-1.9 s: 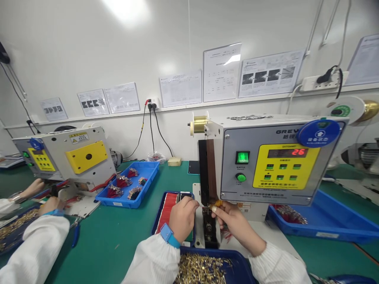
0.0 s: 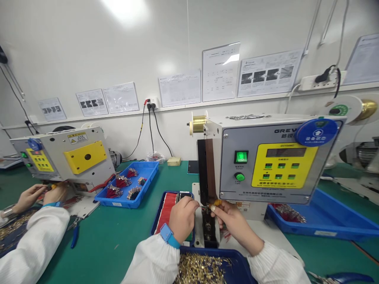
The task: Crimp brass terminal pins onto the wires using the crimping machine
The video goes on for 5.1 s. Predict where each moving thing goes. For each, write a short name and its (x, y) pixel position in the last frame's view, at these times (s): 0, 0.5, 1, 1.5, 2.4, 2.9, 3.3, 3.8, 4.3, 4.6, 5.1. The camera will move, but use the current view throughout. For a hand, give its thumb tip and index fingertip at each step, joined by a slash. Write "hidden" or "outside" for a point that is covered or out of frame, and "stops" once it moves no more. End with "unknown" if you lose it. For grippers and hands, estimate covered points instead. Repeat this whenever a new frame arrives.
left hand: (194, 206)/(200, 207) (193, 205)/(199, 207) (193, 206)/(200, 207) (194, 205)/(200, 207) (197, 206)/(201, 206) (196, 205)/(201, 204) (197, 206)/(201, 206) (196, 206)/(201, 206) (193, 204)/(199, 199) (189, 201)/(195, 202) (192, 203)/(198, 204)

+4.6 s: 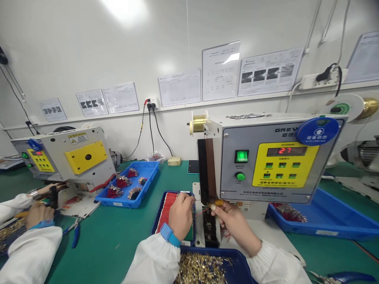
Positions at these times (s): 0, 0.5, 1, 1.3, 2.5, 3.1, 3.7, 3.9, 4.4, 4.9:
bunch of red, green and black wires with brass terminal: (202, 209) (203, 206) (204, 207) (204, 207) (203, 206) (204, 208) (208, 219) (207, 224) stops
left hand: (190, 201)/(196, 202) (193, 203)/(198, 204) (194, 204)/(199, 204) (194, 205)/(200, 205) (193, 205)/(200, 204) (194, 204)/(199, 204) (201, 217)/(204, 215) (206, 219)/(210, 222) (208, 222)/(211, 225) (205, 221)/(209, 225)
right hand: (212, 203)/(214, 212) (212, 202)/(216, 212) (210, 203)/(214, 212) (211, 204)/(214, 212) (210, 203)/(215, 212) (214, 204)/(217, 213) (212, 227)/(211, 227) (209, 228)/(210, 227) (211, 228)/(212, 223) (211, 228)/(209, 218)

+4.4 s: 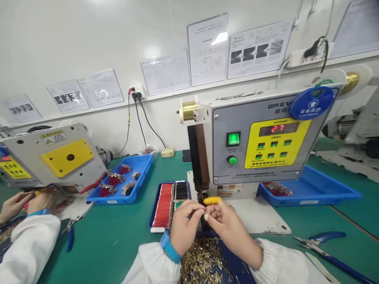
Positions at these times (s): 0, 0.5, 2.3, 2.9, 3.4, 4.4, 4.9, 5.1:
bunch of red, green and black wires with brass terminal: (204, 211) (204, 211) (202, 212) (187, 202) (209, 229) (193, 204) stops
blue-handled wire cutters: (320, 248) (320, 248) hidden (212, 213) (230, 212) (214, 208) stops
left hand: (203, 209)/(206, 212) (200, 208)/(204, 212) (196, 203)/(199, 204) (183, 195)/(185, 198) (208, 216)/(210, 221) (190, 198)/(192, 199) stops

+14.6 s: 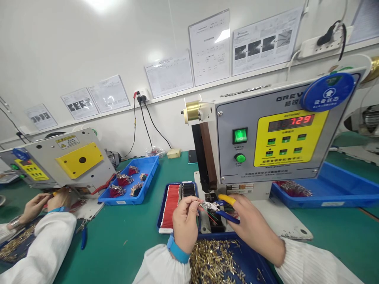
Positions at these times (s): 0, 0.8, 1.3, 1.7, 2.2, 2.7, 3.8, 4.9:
left hand: (196, 199)/(200, 201) (197, 198)/(202, 203) (200, 201)/(204, 206) (200, 201)/(204, 207) (201, 202)/(204, 208) (201, 202)/(203, 208) (200, 200)/(204, 204) (200, 200)/(204, 204)

